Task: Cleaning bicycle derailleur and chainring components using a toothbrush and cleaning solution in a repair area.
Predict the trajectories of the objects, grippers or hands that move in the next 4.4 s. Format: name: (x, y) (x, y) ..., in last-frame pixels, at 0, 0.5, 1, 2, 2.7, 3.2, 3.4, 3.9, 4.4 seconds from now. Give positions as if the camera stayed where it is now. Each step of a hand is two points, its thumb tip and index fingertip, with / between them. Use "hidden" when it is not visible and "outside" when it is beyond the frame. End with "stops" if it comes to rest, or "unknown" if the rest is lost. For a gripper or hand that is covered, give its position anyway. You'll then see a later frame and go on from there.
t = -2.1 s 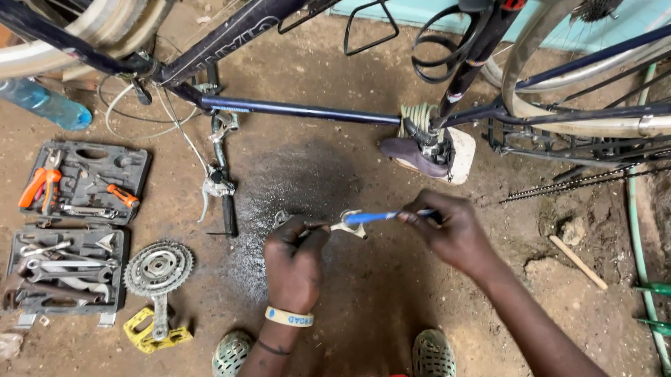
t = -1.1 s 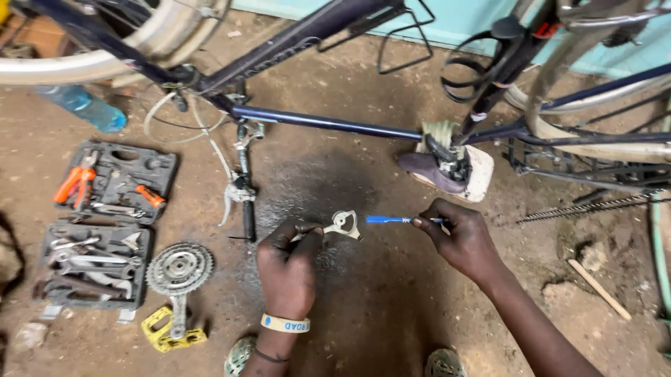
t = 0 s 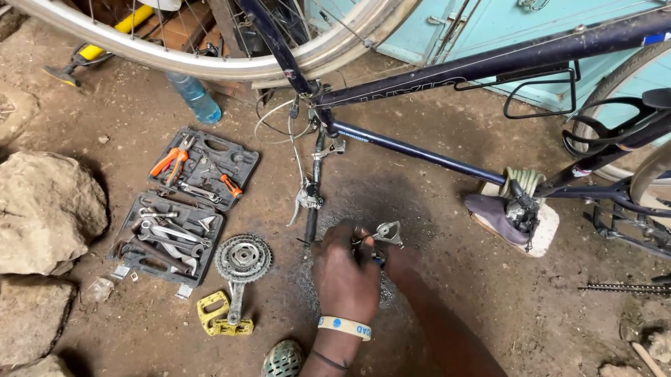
blue toothbrush: (380, 261) (456, 249) (457, 271) (491, 265) (499, 272) (515, 273) (518, 274) stops
silver derailleur cage plate: (373, 237) (390, 246) (418, 269) (450, 259) (446, 254) (463, 252) (467, 257) (471, 265) (475, 259)
left hand: (362, 247)/(365, 240) (385, 248)/(384, 248) (403, 270)/(412, 269) (438, 262)/(440, 261) (437, 255)/(437, 251) (434, 260)/(458, 249) (439, 261)/(458, 254) (438, 267)/(464, 258) (447, 263)/(472, 254)
right hand: (385, 264)/(389, 264) (461, 256)/(465, 263) (470, 278)/(473, 283) (499, 275)/(503, 278) (513, 275)/(516, 277) (529, 277)/(534, 275) (523, 278)/(529, 277) stops

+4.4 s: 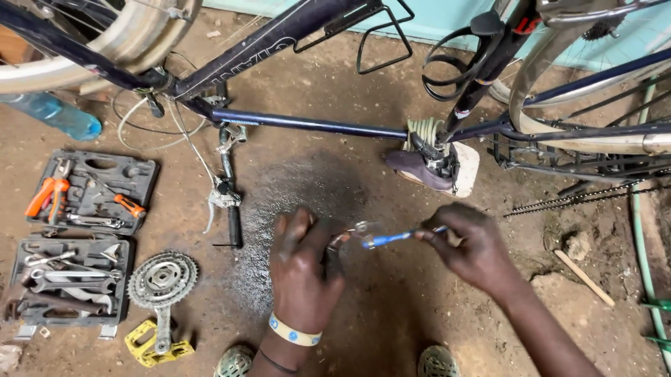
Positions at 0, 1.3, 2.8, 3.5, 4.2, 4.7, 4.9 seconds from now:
blue toothbrush: (406, 236) (406, 220) (385, 235) (400, 228) (402, 225) (372, 216) (351, 220)
silver derailleur cage plate: (348, 232) (342, 235) (352, 247) (350, 241) (360, 238) (340, 231) (327, 263)
left hand: (321, 243)/(342, 228) (332, 236)/(334, 229) (333, 251)/(344, 242) (335, 243)/(345, 236) (358, 237)/(364, 238) (344, 239)/(348, 230) (329, 236)/(326, 249)
right hand: (410, 239)/(416, 236) (411, 223)/(420, 221) (401, 234)/(404, 234) (408, 230)/(415, 229) (390, 232)/(384, 215) (357, 225)/(362, 232) (339, 230)/(346, 242)

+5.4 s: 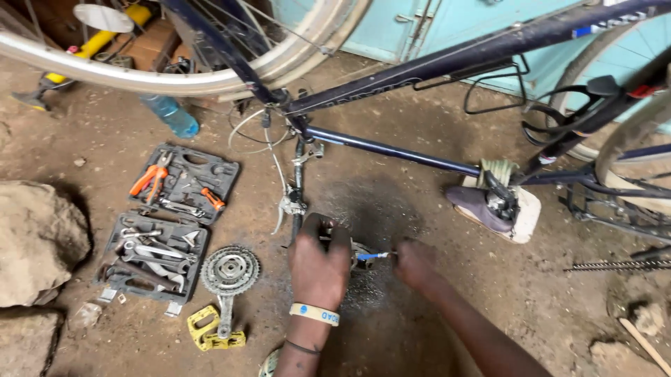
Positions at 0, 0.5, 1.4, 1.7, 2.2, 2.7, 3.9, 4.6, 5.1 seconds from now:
blue toothbrush: (381, 256) (394, 254) (433, 248) (438, 256) (456, 251) (448, 265) (465, 242) (465, 249) (480, 246)
silver derailleur cage plate: (356, 254) (339, 246) (403, 270) (418, 271) (423, 262) (401, 246) (428, 250) (424, 246) (422, 239)
left hand: (338, 228)/(342, 234) (308, 226)/(318, 231) (379, 253)/(392, 240) (390, 248)/(401, 242) (396, 249)/(405, 230) (376, 238)/(385, 225) (397, 237)/(404, 244) (416, 255)/(425, 249) (411, 248)/(419, 237)
right hand: (395, 255)/(396, 251) (382, 264)/(382, 263) (441, 264)/(449, 268) (448, 260)/(453, 265) (471, 257)/(474, 262) (458, 267)/(464, 273) (456, 254)/(456, 256) (470, 255)/(467, 253) (482, 250)/(482, 249)

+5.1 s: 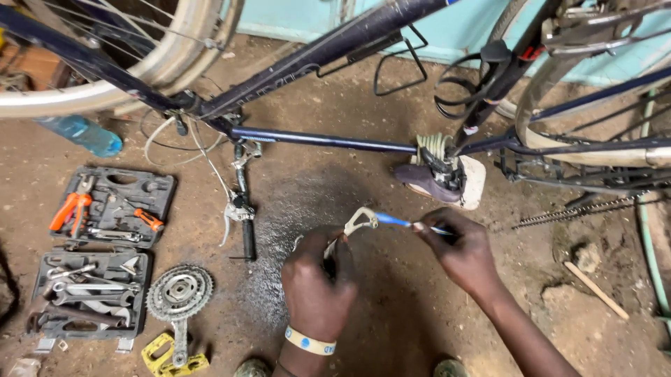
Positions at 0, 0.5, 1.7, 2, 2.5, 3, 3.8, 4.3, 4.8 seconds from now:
blue toothbrush: (413, 225) (399, 237) (391, 241) (423, 222) (408, 220) (385, 239) (351, 239) (338, 239) (315, 225)
silver derailleur cage plate: (346, 232) (360, 237) (353, 239) (346, 240) (346, 240) (346, 233) (257, 238) (263, 233) (269, 239)
left hand: (336, 243)/(343, 230) (350, 253)/(359, 243) (342, 253)/(350, 247) (340, 249)/(347, 246) (338, 253)/(347, 245) (338, 247)/(343, 246) (254, 250)/(254, 244) (257, 245)/(263, 240) (261, 258)/(268, 245)
right hand: (415, 229)/(417, 228) (408, 238)/(413, 240) (402, 240)/(406, 244) (426, 227)/(434, 231) (413, 226)/(418, 231) (395, 239)/(403, 243) (335, 261)/(333, 257) (346, 242)/(355, 243) (326, 234)/(329, 235)

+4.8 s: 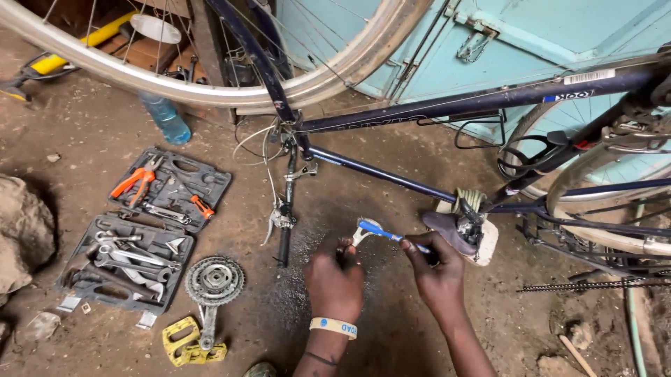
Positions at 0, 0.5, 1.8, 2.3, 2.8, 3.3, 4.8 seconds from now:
blue toothbrush: (394, 238) (413, 251) (476, 266) (485, 269) (477, 265) (474, 278) (496, 273)
silver derailleur cage plate: (356, 240) (366, 244) (425, 257) (442, 260) (440, 259) (455, 274) (451, 253)
left hand: (347, 255)/(355, 245) (358, 259)/(366, 246) (414, 268)/(422, 263) (428, 267)/(438, 262) (427, 270)/(434, 263) (453, 279)/(449, 270) (436, 247)/(439, 251)
right hand: (403, 247)/(404, 248) (418, 265)/(421, 268) (487, 273)/(488, 274) (497, 274)/(500, 274) (489, 274)/(489, 276) (469, 298)/(464, 295) (507, 281)/(506, 283)

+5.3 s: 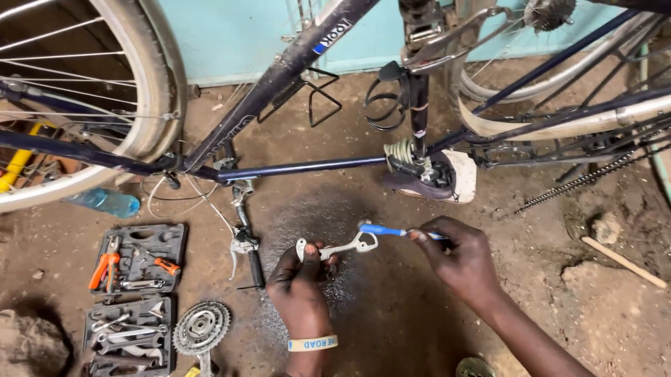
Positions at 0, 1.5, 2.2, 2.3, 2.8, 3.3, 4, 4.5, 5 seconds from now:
blue toothbrush: (403, 232) (413, 219) (394, 241) (403, 235) (405, 239) (404, 246) (402, 237) (428, 222) (424, 220)
silver derailleur cage plate: (337, 249) (378, 243) (354, 240) (337, 235) (348, 243) (360, 260) (356, 253) (354, 254) (371, 246)
left hand: (312, 244)/(322, 243) (362, 260)/(370, 252) (344, 255)/(357, 257) (331, 252)/(345, 254) (338, 256)/(348, 261) (351, 270)/(349, 281) (344, 268)/(340, 287) (335, 264)/(343, 273) (353, 262)/(356, 246)
right hand: (408, 238)/(411, 237) (416, 237)/(403, 250) (401, 245)/(402, 248) (408, 241)/(410, 247) (414, 240)/(415, 239) (409, 249)/(411, 242) (408, 242)/(412, 236) (429, 232)/(429, 230) (409, 241)/(410, 226)

